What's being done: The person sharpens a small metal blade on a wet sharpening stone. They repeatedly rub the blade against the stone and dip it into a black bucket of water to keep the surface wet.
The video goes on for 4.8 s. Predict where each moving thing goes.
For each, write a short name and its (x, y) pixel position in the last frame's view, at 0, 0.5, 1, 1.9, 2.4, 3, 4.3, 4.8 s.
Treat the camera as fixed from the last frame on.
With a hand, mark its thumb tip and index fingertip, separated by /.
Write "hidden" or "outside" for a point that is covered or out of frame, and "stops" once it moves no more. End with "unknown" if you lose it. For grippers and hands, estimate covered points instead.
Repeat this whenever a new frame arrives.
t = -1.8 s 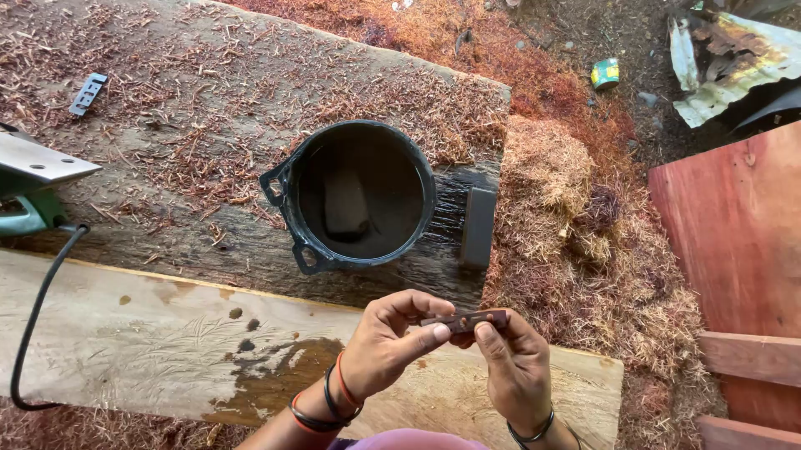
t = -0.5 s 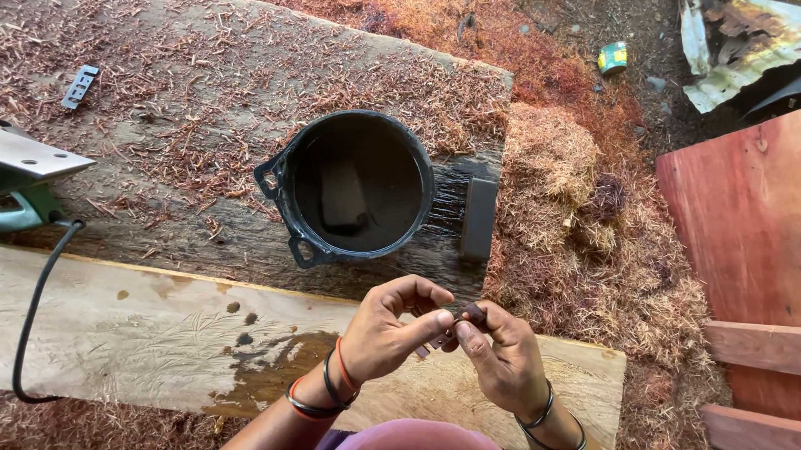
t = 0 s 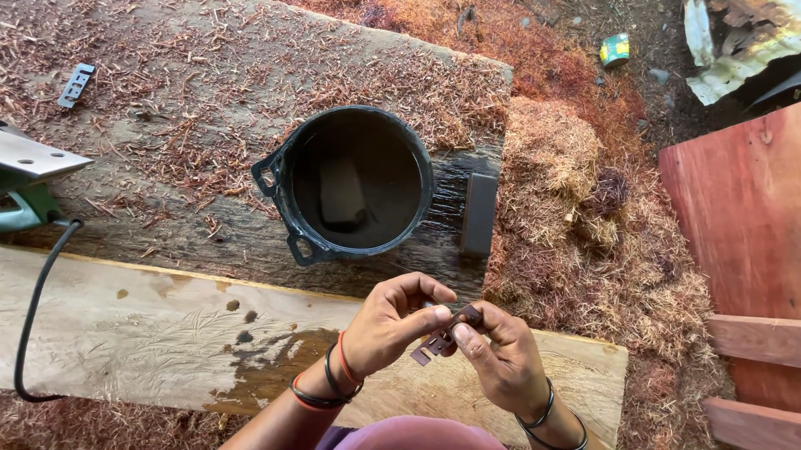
small slotted metal planer blade: (447, 334) (444, 336) (458, 332) (470, 350) (471, 351) (465, 353) (455, 330) (452, 305)
left hand: (442, 311)/(451, 300) (445, 309)/(452, 300) (431, 352)/(445, 313) (442, 357)/(445, 342) (442, 390)/(448, 351) (446, 350)/(454, 342) (450, 331)/(454, 326) (452, 312)/(451, 312)
right hand: (462, 331)/(449, 332) (458, 331)/(444, 328) (479, 338)/(461, 328) (482, 366)/(487, 333) (498, 349)/(487, 332) (484, 370)/(473, 300) (474, 310)/(469, 290) (444, 348)/(467, 295)

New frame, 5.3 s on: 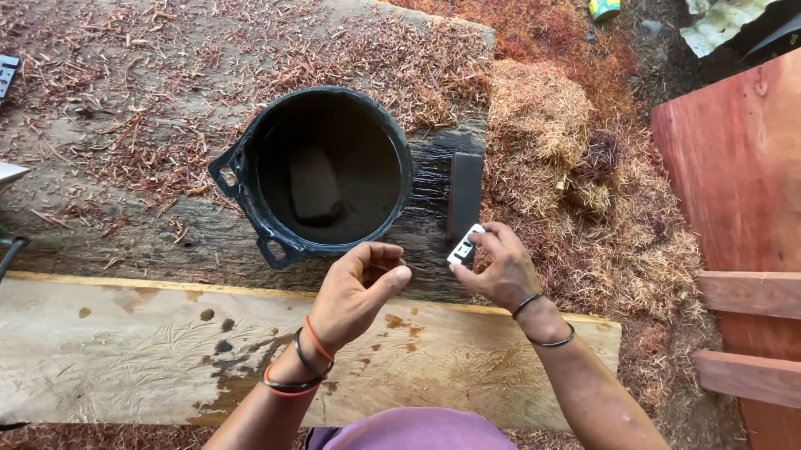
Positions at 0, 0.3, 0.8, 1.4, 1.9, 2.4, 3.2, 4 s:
small slotted metal planer blade: (467, 246) (462, 238) (470, 202) (461, 240) (474, 195) (461, 235) (475, 190) (471, 188)
left hand: (405, 273)/(402, 253) (399, 277)/(397, 257) (393, 276)/(391, 256) (388, 282)/(385, 257) (384, 284)/(381, 258) (381, 283)/(378, 257) (378, 289)/(375, 262) (376, 288)/(373, 260)
right hand: (454, 267)/(471, 239) (449, 258)/(465, 230) (457, 219)/(474, 198) (448, 258)/(461, 238) (458, 214)/(474, 196) (446, 256)/(458, 236) (460, 204)/(474, 190) (454, 207)/(471, 189)

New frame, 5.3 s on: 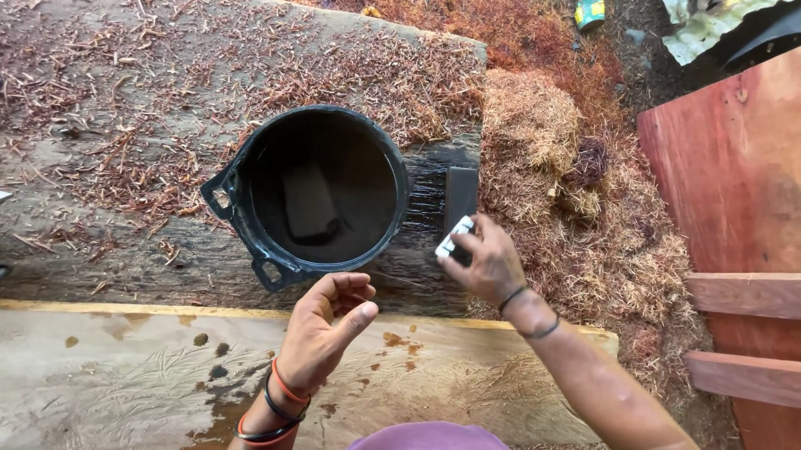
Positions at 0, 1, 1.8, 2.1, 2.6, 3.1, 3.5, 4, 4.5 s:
small slotted metal planer blade: (456, 239) (450, 250) (475, 178) (449, 242) (464, 200) (460, 211) (460, 335) (455, 338) (453, 338)
left hand: (373, 308)/(367, 280) (376, 310)/(371, 280) (371, 309)/(367, 279) (371, 307)/(365, 277) (371, 310)/(365, 279) (384, 313)/(370, 272) (437, 353)/(440, 335) (428, 358)/(435, 337) (427, 360)/(435, 338)
right hand: (441, 259)/(455, 238) (435, 270)/(450, 249) (456, 195)/(472, 180) (434, 264)/(448, 241) (447, 220)/(462, 200) (482, 223)/(467, 204) (526, 325)/(438, 317) (523, 324)/(448, 326) (520, 324)/(450, 324)

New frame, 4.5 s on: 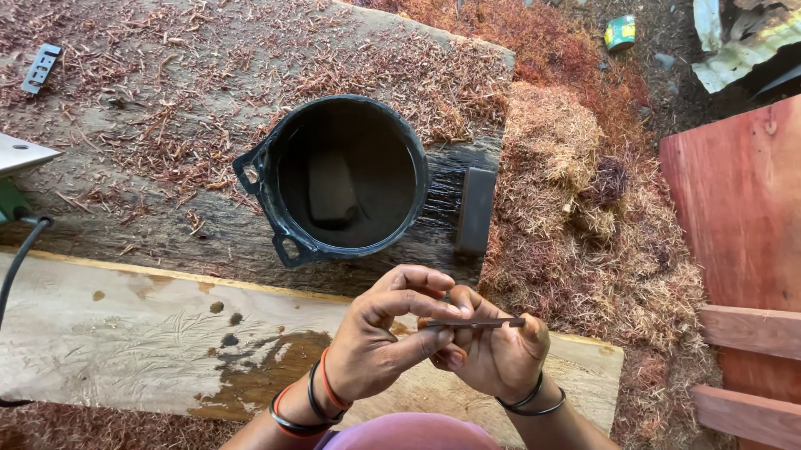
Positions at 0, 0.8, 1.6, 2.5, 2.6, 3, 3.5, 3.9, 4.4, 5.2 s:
small slotted metal planer blade: (472, 323) (474, 334) (487, 251) (498, 184) (486, 207) (473, 233) (501, 173) (453, 272) (462, 264) (478, 213)
left hand: (445, 339)/(455, 318) (450, 328)/(433, 336) (387, 290)/(380, 264) (377, 291)/(373, 265) (374, 290)/(370, 265) (381, 292)/(376, 266) (376, 292)/(370, 267) (455, 289)/(437, 226) (459, 287)/(443, 246) (420, 280)/(404, 250)
right hand: (538, 316)/(468, 312) (534, 337)/(464, 317) (473, 273)/(485, 250) (483, 198)/(499, 185) (472, 222)/(485, 208) (458, 255)/(469, 237) (483, 192)/(500, 177) (491, 257)/(460, 266) (474, 265)/(465, 267) (478, 229)/(479, 207)

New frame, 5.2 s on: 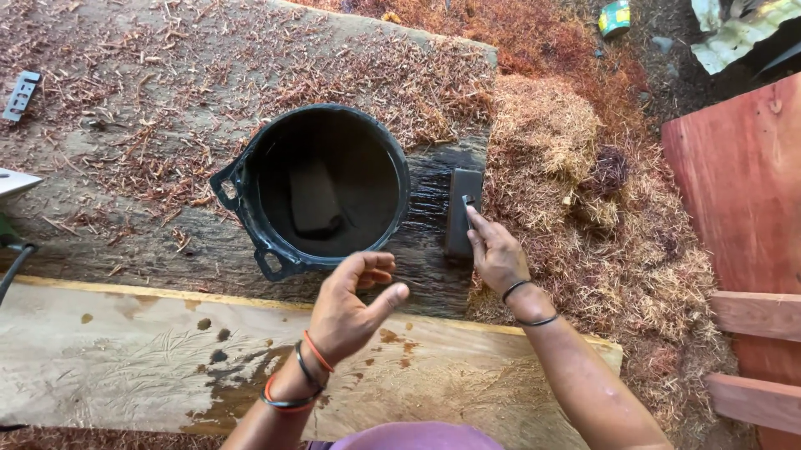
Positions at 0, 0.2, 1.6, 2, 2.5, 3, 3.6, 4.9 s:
small slotted metal planer blade: (471, 215) (468, 221) (463, 216) (457, 239) (457, 189) (459, 205) (455, 193) (461, 243)
left hand: (406, 290)/(391, 260) (382, 256)/(366, 229) (473, 200)/(480, 188) (365, 211)/(363, 188) (360, 224)/(356, 205) (360, 232)/(359, 212) (356, 246)/(355, 229) (339, 250)/(337, 233)
right hand: (472, 231)/(471, 208) (473, 240)/(467, 218) (468, 225)/(466, 221) (470, 234)/(458, 211) (472, 215)/(458, 190) (468, 227)/(459, 206) (466, 213)/(458, 191) (469, 262)/(459, 241)

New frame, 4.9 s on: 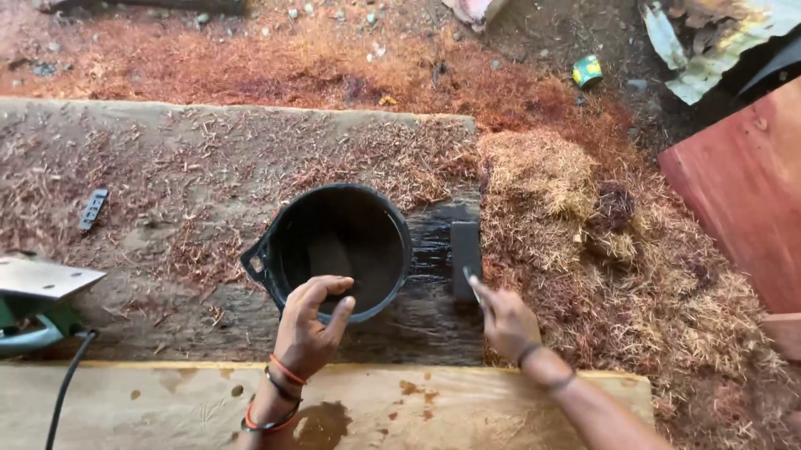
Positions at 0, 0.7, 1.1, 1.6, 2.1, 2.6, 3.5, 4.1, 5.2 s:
small slotted metal planer blade: (473, 284) (473, 282) (472, 275) (461, 235) (470, 258) (479, 260) (490, 197) (448, 310) (481, 299)
left hand: (350, 300)/(347, 285) (359, 307)/(356, 290) (366, 306)/(363, 286) (378, 317)/(375, 294) (372, 310)/(371, 289) (376, 310)/(374, 291) (424, 280)/(406, 253) (461, 311)/(457, 303) (388, 241)/(377, 238)
right hand: (483, 301)/(471, 282) (481, 283)/(469, 264) (481, 281)/(469, 262) (472, 250)/(461, 234) (478, 273)/(465, 254) (487, 274)/(477, 257) (502, 209)/(495, 196) (485, 315)/(467, 287) (473, 319)/(488, 285)

